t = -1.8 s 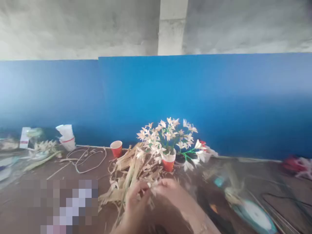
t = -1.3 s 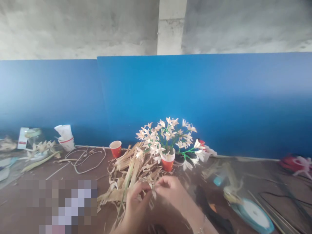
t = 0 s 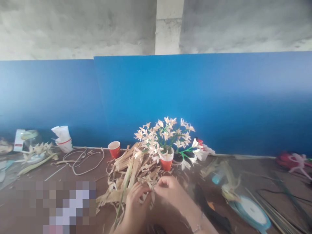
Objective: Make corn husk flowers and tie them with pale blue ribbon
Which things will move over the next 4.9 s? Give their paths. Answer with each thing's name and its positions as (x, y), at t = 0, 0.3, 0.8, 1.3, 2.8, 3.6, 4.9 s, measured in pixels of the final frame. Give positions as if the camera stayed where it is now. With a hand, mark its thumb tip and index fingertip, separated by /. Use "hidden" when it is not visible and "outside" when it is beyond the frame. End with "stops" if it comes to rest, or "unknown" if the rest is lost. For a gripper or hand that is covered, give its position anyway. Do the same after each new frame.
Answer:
small white corn husk flower: (152, 190) (151, 191) (152, 191) (152, 189) (150, 186) (154, 187) (156, 195)
left hand: (149, 191)/(152, 195) (150, 191)/(152, 193) (151, 192)/(153, 195) (151, 192)/(152, 199) (149, 190)/(147, 194) (156, 196)/(153, 197) (158, 204)/(153, 202)
right hand: (157, 189)/(160, 193) (156, 191)/(155, 191) (159, 190)/(158, 193) (160, 191)/(160, 196) (153, 190)/(153, 193) (159, 197)/(162, 199) (164, 205)/(165, 204)

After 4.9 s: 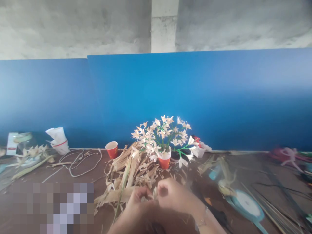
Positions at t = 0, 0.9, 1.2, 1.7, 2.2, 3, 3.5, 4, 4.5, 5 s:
small white corn husk flower: (155, 193) (153, 193) (153, 194) (153, 195) (153, 195) (151, 188) (150, 189) (149, 186) stops
left hand: (156, 202)/(151, 201) (156, 201)/(149, 203) (156, 200)/(150, 202) (154, 201)/(150, 202) (153, 201)/(149, 204) (152, 194)/(149, 196) (149, 195)/(148, 196) (151, 193)/(150, 195) (154, 192)/(152, 195) (153, 189)/(152, 191)
right hand: (162, 203)/(163, 202) (160, 195)/(157, 193) (159, 195)/(155, 195) (159, 195)/(158, 196) (158, 197)/(157, 198) (157, 190)/(157, 192) (157, 193)/(158, 196) (154, 189)/(158, 197) (158, 188)/(159, 192) (156, 186)/(154, 183)

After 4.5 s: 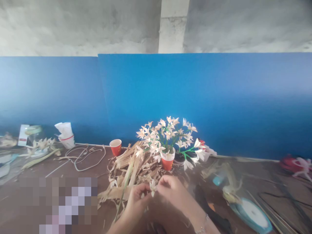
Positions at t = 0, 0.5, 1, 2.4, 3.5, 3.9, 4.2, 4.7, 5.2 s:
small white corn husk flower: (153, 187) (153, 185) (156, 189) (158, 194) (151, 183) (150, 176) (148, 175) (148, 176) (151, 178)
black hot glue gun: (206, 204) (206, 204) (206, 204) (206, 204) (206, 204) (206, 204) (201, 196) (161, 200) (163, 198)
left hand: (156, 193)/(153, 195) (155, 189)/(154, 191) (156, 196)/(155, 197) (159, 199)/(161, 203) (153, 188)/(149, 190) (152, 184)/(149, 188) (151, 183)/(148, 186) (152, 184)/(150, 187) (153, 185)/(151, 188)
right hand: (160, 188)/(161, 192) (159, 186)/(156, 184) (159, 183)/(159, 189) (166, 194)/(163, 197) (176, 181)/(177, 188) (221, 218)/(213, 203) (212, 206)/(204, 191) (165, 201)/(164, 201) (167, 200)/(165, 201)

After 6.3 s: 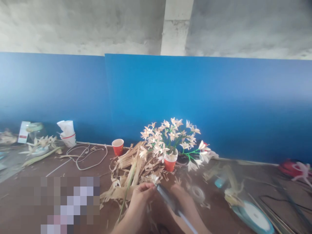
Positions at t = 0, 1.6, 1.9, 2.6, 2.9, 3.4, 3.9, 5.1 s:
black hot glue gun: (169, 199) (176, 195) (186, 198) (210, 203) stops
small corn husk petal piece: (171, 200) (171, 200) (171, 200) (171, 200) (168, 196) (164, 188) (156, 181) (155, 181)
right hand: (168, 200)/(171, 203) (176, 198)/(173, 195) unknown

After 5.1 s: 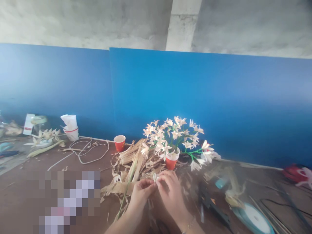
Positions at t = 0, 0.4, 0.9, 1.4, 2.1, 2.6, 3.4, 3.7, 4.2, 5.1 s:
small white corn husk flower: (156, 177) (155, 178) (155, 177) (156, 178) (156, 177) (157, 181) (160, 187) (163, 194) (163, 194) (152, 190)
left hand: (158, 184)/(155, 186) (158, 184)/(155, 187) (158, 184)/(155, 187) (159, 185)/(156, 188) (157, 184)/(155, 186) (156, 185)/(155, 188) (159, 190)/(157, 193) (162, 195)/(159, 196) (163, 196)/(161, 197) (152, 187)/(154, 189)
right hand: (161, 182)/(159, 184) (161, 182)/(158, 184) (161, 183)/(158, 184) (162, 183)/(159, 184) (162, 186)/(158, 186) (161, 183)/(163, 189) (162, 183)/(162, 184) (165, 188)/(165, 188) (164, 188)/(163, 189) (161, 186)/(160, 191)

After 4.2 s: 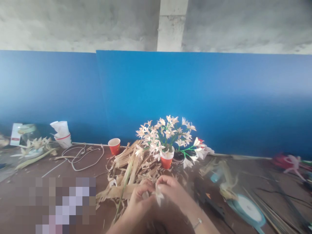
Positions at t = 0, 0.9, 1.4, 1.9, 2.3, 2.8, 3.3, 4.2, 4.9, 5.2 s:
small white corn husk flower: (159, 194) (148, 191) (146, 191) (150, 182) (152, 185) (155, 187) (151, 181) (154, 183) stops
left hand: (159, 196)/(157, 197) (148, 188)/(150, 190) (147, 188)/(149, 191) (150, 186)/(148, 187) (152, 187)/(151, 188) (155, 189)/(153, 191) (150, 184)/(149, 188) (152, 186)/(152, 191) (151, 185)/(150, 189) (154, 188)/(151, 190)
right hand: (160, 188)/(159, 189) (156, 186)/(156, 192) (153, 188)/(154, 194) (154, 183)/(157, 190) (157, 178)/(155, 184) (157, 180)/(159, 188) (152, 191)/(151, 197) (153, 193)/(152, 198) (153, 186)/(153, 196) (155, 187)/(159, 193)

